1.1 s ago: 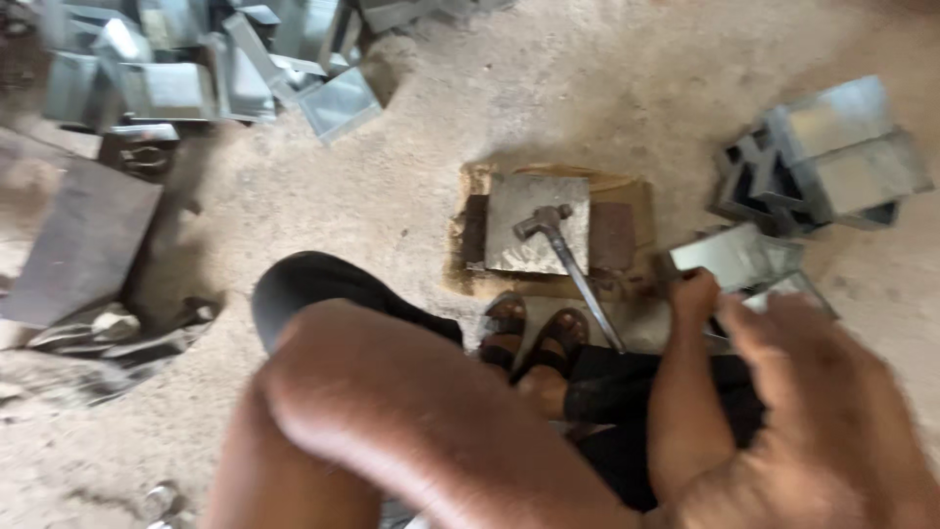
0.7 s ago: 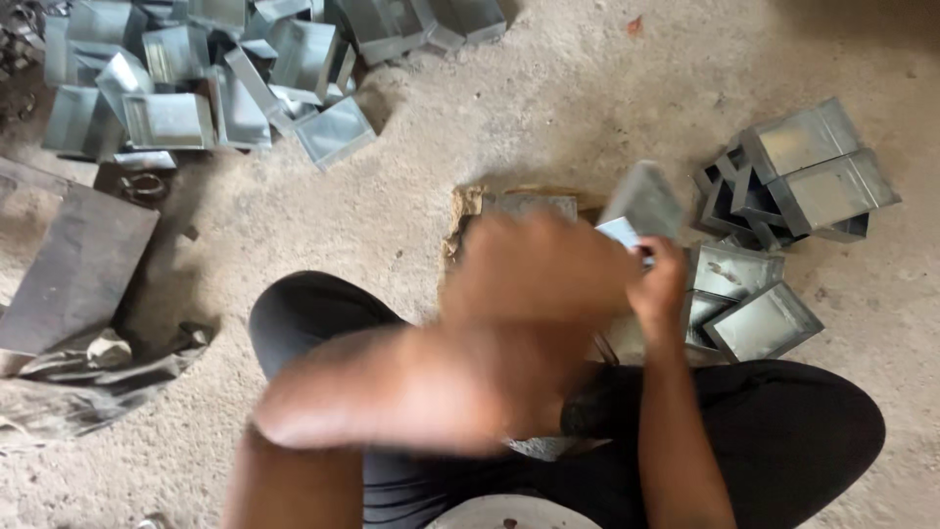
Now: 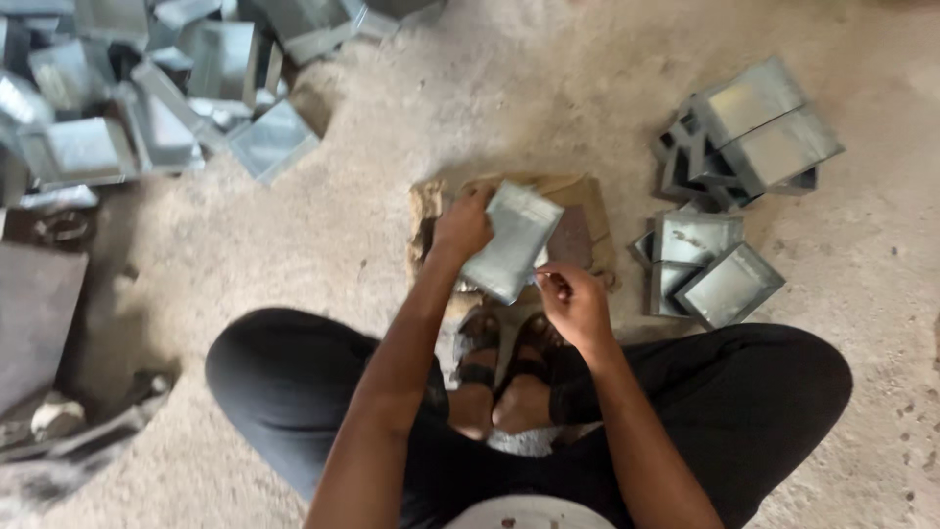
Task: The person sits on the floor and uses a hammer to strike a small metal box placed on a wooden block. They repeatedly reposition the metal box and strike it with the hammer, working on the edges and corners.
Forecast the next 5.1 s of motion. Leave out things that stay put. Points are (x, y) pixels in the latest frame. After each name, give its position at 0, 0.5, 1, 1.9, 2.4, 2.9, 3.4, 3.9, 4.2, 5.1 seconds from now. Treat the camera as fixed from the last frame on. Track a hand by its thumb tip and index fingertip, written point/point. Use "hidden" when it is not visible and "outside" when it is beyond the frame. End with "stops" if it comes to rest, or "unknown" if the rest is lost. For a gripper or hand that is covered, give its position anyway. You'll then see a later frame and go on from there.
small sheet-metal box: (510, 241) (489, 237) (472, 242) (480, 212) (540, 191) (547, 184) (551, 186) (549, 183) (541, 183) (517, 220)
ball-peen hammer: hidden (551, 297) (579, 243) (571, 230) (634, 235) (526, 209) (545, 184) (582, 187) (542, 182) (619, 223)
left hand: (487, 217)/(489, 188) (475, 199)/(490, 186) (488, 211)/(496, 196) (506, 197)/(508, 180) (505, 205)/(497, 176) (517, 204)/(500, 174) (519, 207)/(500, 175) (516, 206)/(497, 174) (510, 204)/(492, 175) (479, 210)/(479, 182)
right hand: (541, 278)/(541, 271) (546, 302)/(546, 287) (567, 295)/(585, 261) (573, 267)/(592, 220) (617, 322)/(644, 276) (536, 288)/(549, 231) (553, 274)/(564, 233) (555, 270)/(567, 251) (546, 271)/(557, 233) (613, 284)/(626, 254)

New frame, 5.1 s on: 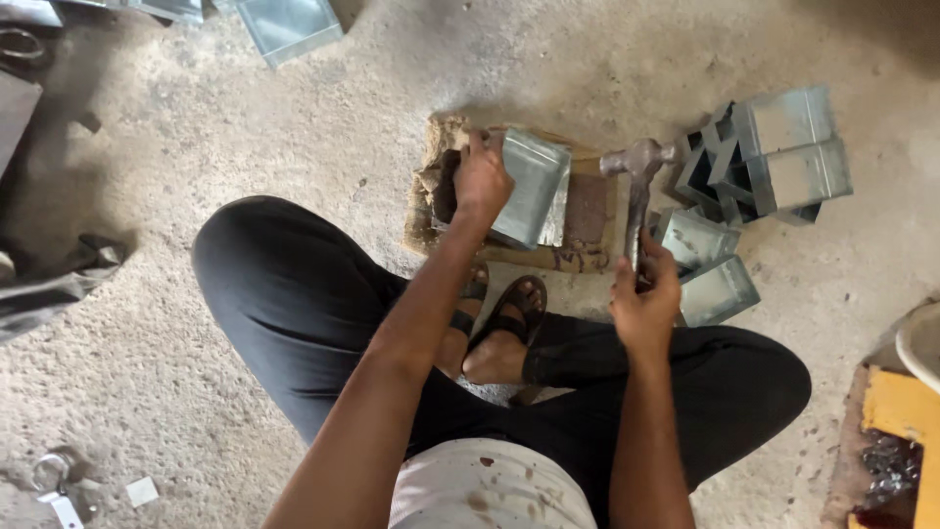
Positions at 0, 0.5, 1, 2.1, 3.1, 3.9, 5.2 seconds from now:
small sheet-metal box: (526, 187) (515, 129) (532, 140) (506, 153) (532, 185) (568, 176) (494, 219)
ball-peen hammer: (637, 206) (572, 241) (656, 216) (576, 243) (648, 231) (736, 272) (585, 250)
left hand: (490, 167)/(497, 139) (497, 153)/(499, 109) (476, 149)/(495, 110) (470, 164)/(494, 130) (550, 168)/(527, 177) (516, 166)/(516, 177) (510, 192)/(534, 172)
right hand: (620, 262)/(637, 236) (567, 284)/(579, 263) (628, 283)/(658, 265) (570, 279)/(584, 266) (624, 287)/(645, 257) (660, 321)/(702, 300) (578, 285)/(592, 267)

